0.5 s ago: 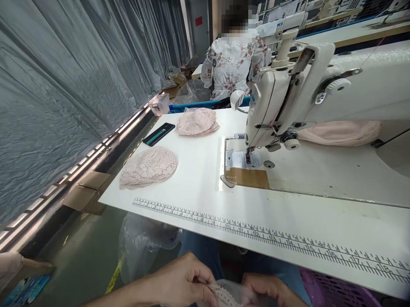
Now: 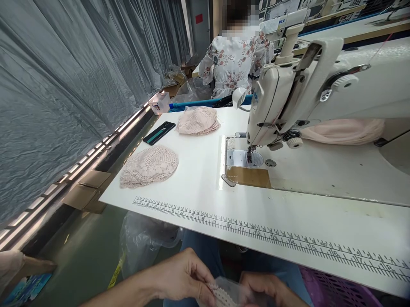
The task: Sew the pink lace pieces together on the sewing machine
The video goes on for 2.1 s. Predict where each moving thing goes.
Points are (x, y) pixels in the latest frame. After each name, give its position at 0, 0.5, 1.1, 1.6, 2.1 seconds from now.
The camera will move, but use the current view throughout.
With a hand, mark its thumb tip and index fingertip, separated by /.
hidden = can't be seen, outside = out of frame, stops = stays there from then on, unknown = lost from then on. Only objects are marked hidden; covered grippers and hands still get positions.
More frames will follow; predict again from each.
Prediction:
pink lace piece with mesh lining: (224, 294) (221, 302) (218, 305) (220, 303) outside
left hand: outside/(222, 299) outside/(220, 301) outside/(219, 305) outside outside/(218, 306)

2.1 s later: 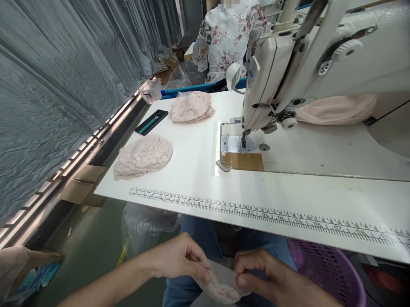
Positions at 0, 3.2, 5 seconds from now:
pink lace piece with mesh lining: (222, 287) (219, 277) (224, 280)
left hand: (216, 286)/(216, 279) (214, 266)/(213, 270) (217, 295)/(218, 280)
right hand: (233, 276)/(245, 296) (223, 270)/(231, 282) unknown

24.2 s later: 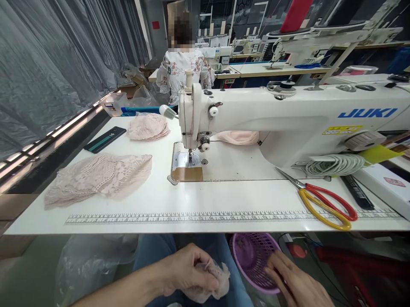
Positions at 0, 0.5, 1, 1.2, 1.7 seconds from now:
pink lace piece with mesh lining: (213, 281) (208, 292) (205, 291) (201, 285) (199, 282)
left hand: (227, 292)/(213, 286) (220, 300)/(212, 291) (214, 292)/(208, 290) (211, 290)/(205, 286) (210, 294)/(204, 281)

